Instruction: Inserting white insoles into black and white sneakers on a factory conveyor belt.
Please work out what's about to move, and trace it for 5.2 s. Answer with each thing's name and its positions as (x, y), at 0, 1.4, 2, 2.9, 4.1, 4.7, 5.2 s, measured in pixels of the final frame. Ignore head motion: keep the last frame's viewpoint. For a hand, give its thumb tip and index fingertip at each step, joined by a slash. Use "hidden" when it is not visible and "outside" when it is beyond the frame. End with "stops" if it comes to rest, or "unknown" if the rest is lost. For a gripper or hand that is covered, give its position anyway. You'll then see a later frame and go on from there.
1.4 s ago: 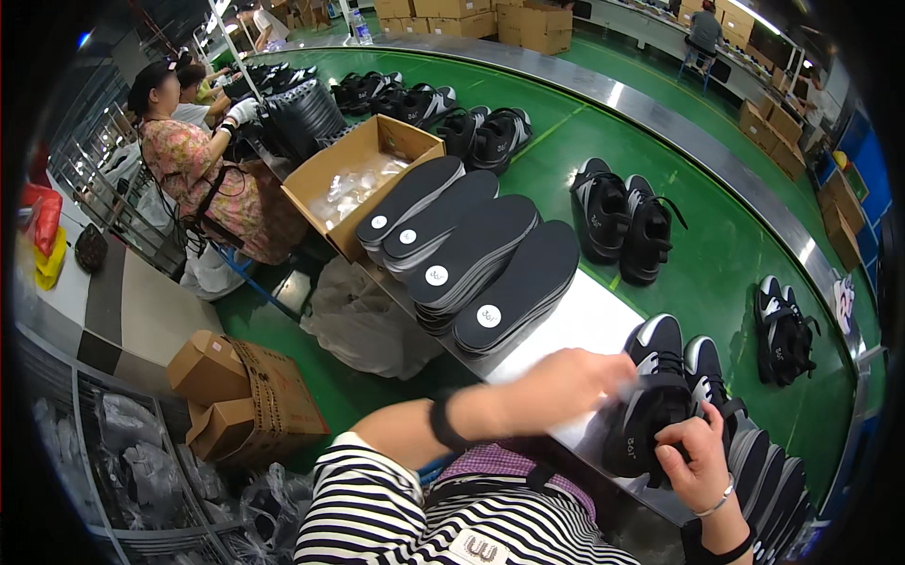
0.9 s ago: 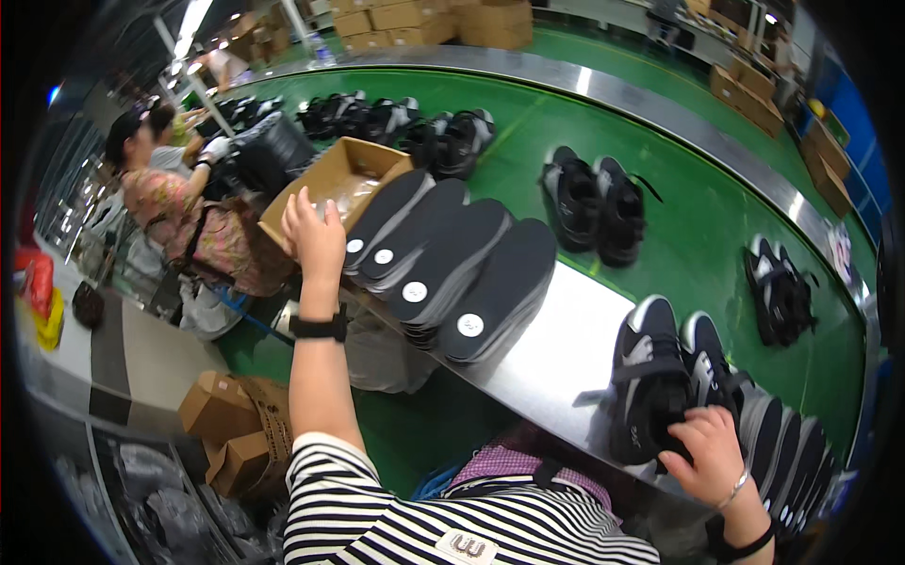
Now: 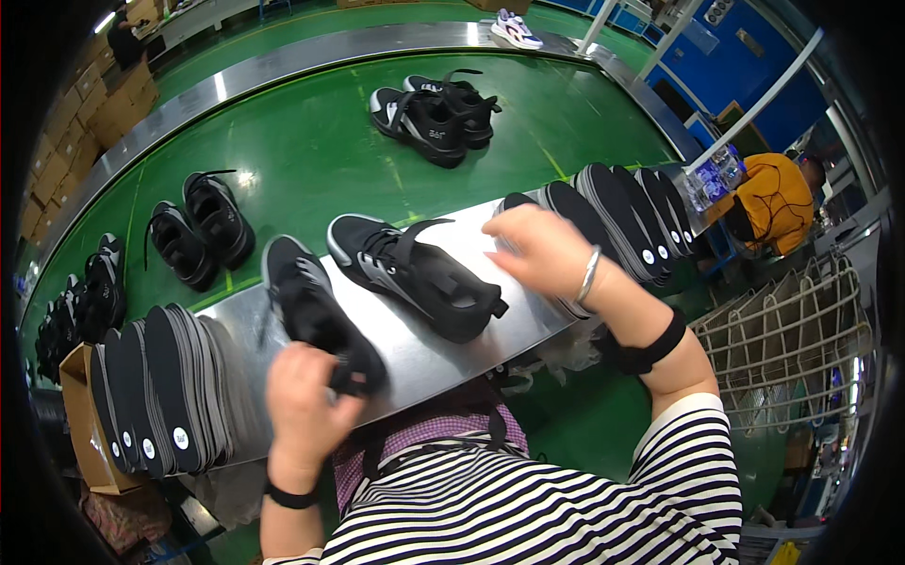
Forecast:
black and white sneaker: (318, 314) (261, 310) stops
black and white sneaker: (417, 275) (418, 295) (421, 297) (419, 296) (411, 304) (418, 294) (403, 279)
black and grey insole: (520, 209) (524, 340) (460, 288) (455, 316) hidden hidden hidden
left hand: (347, 387)/(333, 366) (413, 258)/(396, 240) (404, 262)/(389, 245) (398, 260)/(382, 242) (421, 284)/(373, 245) (115, 422)/(114, 403) (101, 414)/(90, 399)
right hand: (491, 252)/(489, 230) (464, 323)/(477, 323) (486, 322)/(495, 315) (477, 328)/(472, 320) (481, 292)/(481, 293) (496, 341)/(483, 316) (463, 337)/(474, 317)

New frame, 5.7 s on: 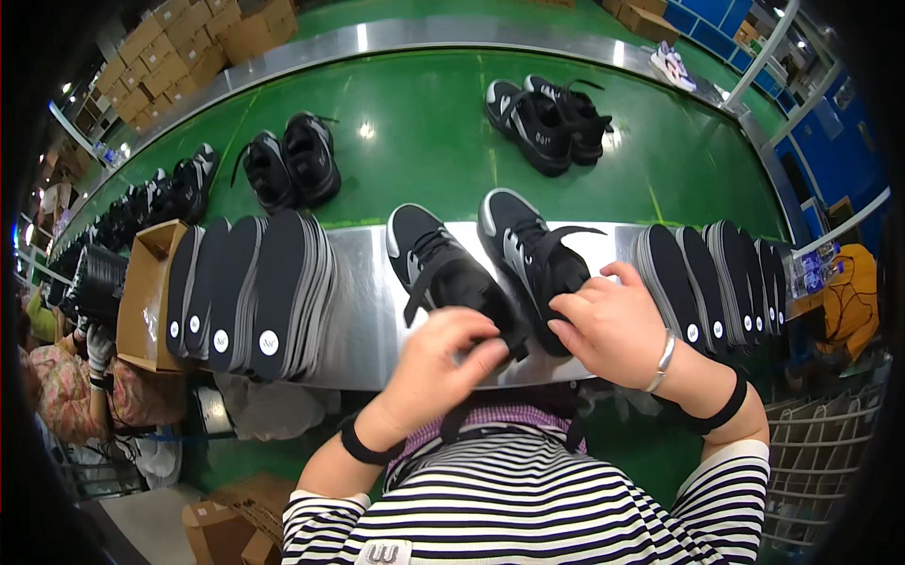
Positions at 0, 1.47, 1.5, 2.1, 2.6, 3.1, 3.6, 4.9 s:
black and white sneaker: (450, 282) (474, 259) (469, 253) (394, 146) stops
black and white sneaker: (534, 268) (534, 234) (526, 229) (441, 132) stops
black and white sneaker: (526, 129) (526, 129) (526, 129) (516, 125) (529, 180) (517, 274) (528, 287) (521, 293)
black and white sneaker: (570, 119) (570, 119) (570, 119) (552, 101) (579, 173) (584, 256) stops
left hand: (496, 354)/(491, 329) (501, 298)/(492, 272) (495, 300)/(485, 271) (419, 339)/(400, 313) (463, 324)/(451, 299) (531, 298)/(513, 251) (537, 255)/(526, 249) unknown
right hand: (561, 327)/(568, 315) (555, 346)/(541, 318) (549, 338)/(539, 313) (547, 151)/(551, 123) (568, 194)/(579, 181) (641, 311)/(652, 285) (676, 286)/(697, 275) (558, 330)/(561, 326)

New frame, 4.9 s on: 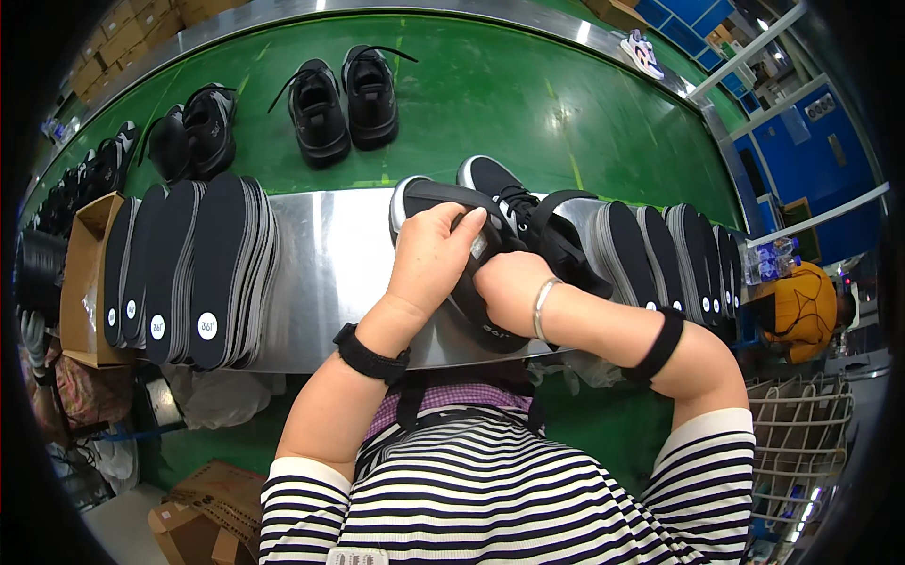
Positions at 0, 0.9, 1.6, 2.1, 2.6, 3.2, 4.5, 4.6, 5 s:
black and white sneaker: (460, 266) (470, 269) (481, 269) (459, 268) (445, 257) (436, 262) (416, 255) (418, 253) (400, 226)
black and grey insole: hidden (497, 293) (505, 293) hidden hidden (442, 285) hidden hidden hidden
small clear plastic film: hidden hidden hidden (475, 263) (571, 278) (518, 276) hidden hidden hidden
right hand: (500, 307)/(502, 302) (526, 347)/(512, 308) (536, 341)/(526, 316) (483, 272)/(482, 289) (585, 285)/(579, 296) (540, 285)/(536, 286) (499, 333)/(494, 329) (491, 332)/(488, 329) (567, 304)/(578, 270)

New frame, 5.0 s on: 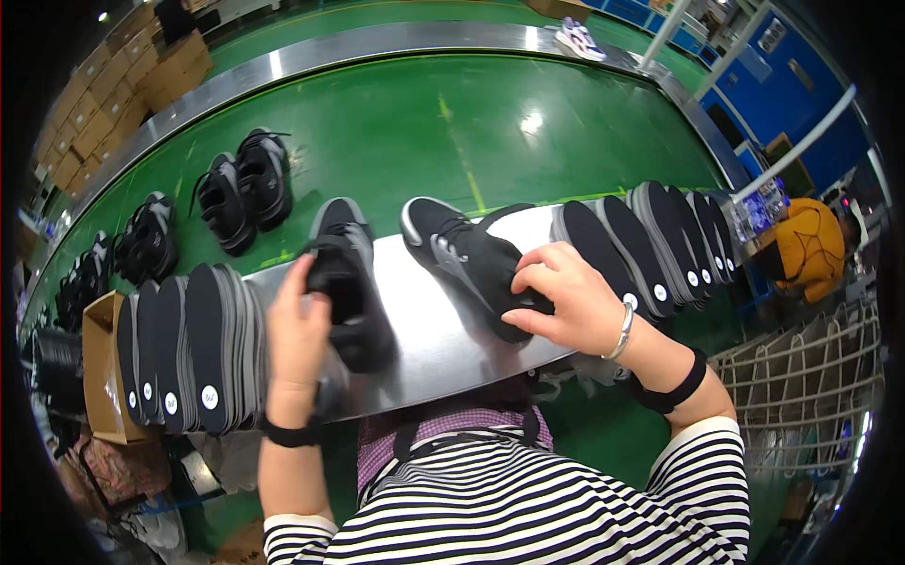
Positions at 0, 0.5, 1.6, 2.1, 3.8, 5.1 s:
black and white sneaker: (348, 285) (318, 275) stops
black and white sneaker: (474, 264) (439, 282) (443, 285) (465, 301) stops
black and grey insole: (633, 251) (633, 251) (627, 233) (595, 326) (493, 323) (478, 324)
left hand: (319, 297)/(309, 262) (458, 317)/(426, 242) (444, 285)/(433, 255) (461, 258)/(452, 253) (449, 257)/(444, 256) (451, 259)/(442, 252)
right hand: (514, 325)/(521, 289) (547, 282)/(551, 241) (627, 260)/(649, 225) (580, 320)/(584, 330) (520, 335)/(519, 328) (507, 285)/(502, 302)

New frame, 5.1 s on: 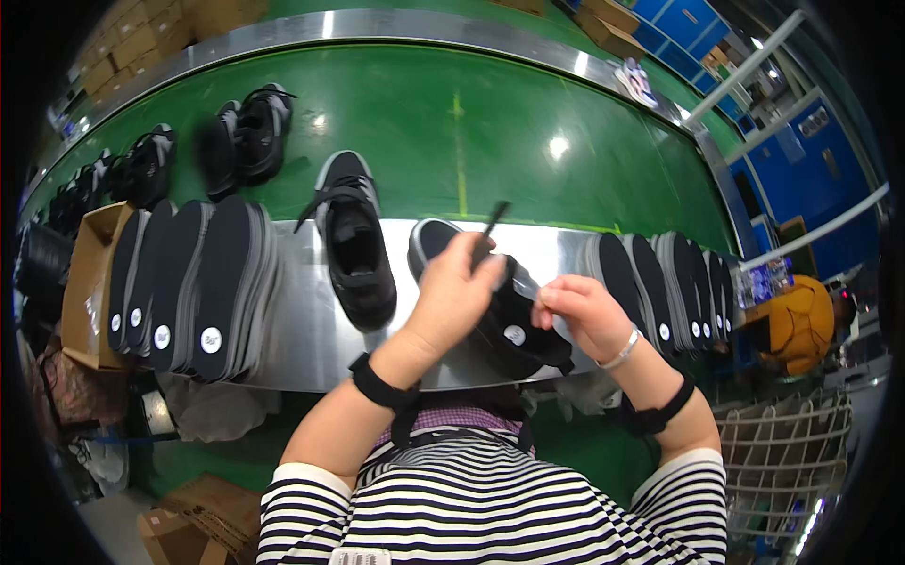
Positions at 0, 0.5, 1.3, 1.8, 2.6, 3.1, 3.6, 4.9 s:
black and white sneaker: (353, 240) (353, 240) (353, 240) (353, 240) (440, 281) (454, 300) (432, 268) (457, 282)
black and white sneaker: (492, 301) (478, 299) (457, 255) (436, 232) (505, 267) (501, 270) (501, 266) (499, 237)
blue stool with cardboard seat: hidden (287, 523) hidden hidden hidden hidden hidden (331, 462)
left hand: (499, 256)/(488, 248) (221, 320)/(232, 299) outside outside outside (506, 530)/(508, 518) (338, 406)/(334, 405) (340, 433)/(331, 437)
right hand: (549, 293)/(540, 309) (543, 377)/(538, 346) (486, 320)/(500, 307) (435, 306)/(445, 300) (463, 350)/(476, 320) (481, 341)/(487, 308) (443, 356)/(457, 325) (519, 361)/(511, 338)

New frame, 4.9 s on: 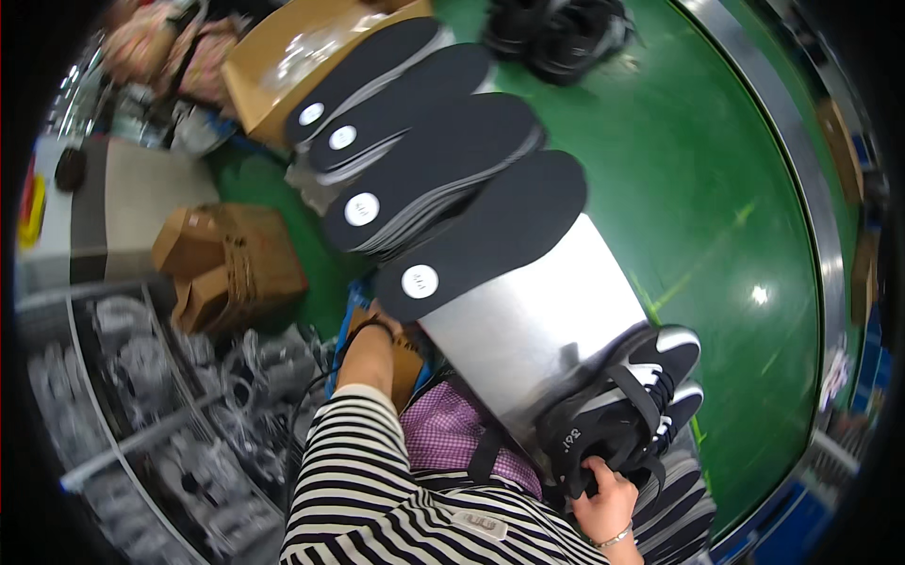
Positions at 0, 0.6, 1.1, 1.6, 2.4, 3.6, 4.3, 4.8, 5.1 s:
black and white sneaker: (665, 431) (688, 431) (679, 404) stops
blue stool with cardboard seat: (389, 353) (366, 307) (374, 311) (355, 323) (302, 351) stops
bagged stack of grey insoles: hidden hidden hidden hidden (87, 420) (94, 436) (80, 409) (75, 413) (68, 409)
left hand: (413, 324)/(403, 315) (478, 299)/(479, 279) (384, 322)/(359, 334) (401, 309)/(395, 310) (172, 426)/(171, 420) (84, 458)/(100, 472) (76, 452)/(84, 445) (68, 441)/(79, 441) (70, 453)/(74, 446)
right hand: (572, 482)/(587, 466) (582, 474)/(600, 458) (590, 469)/(614, 449) (618, 440)/(636, 422) (184, 427)/(180, 410) (71, 430)/(71, 418) (64, 411)/(77, 404) (59, 407)/(67, 408) (47, 383)/(55, 387)

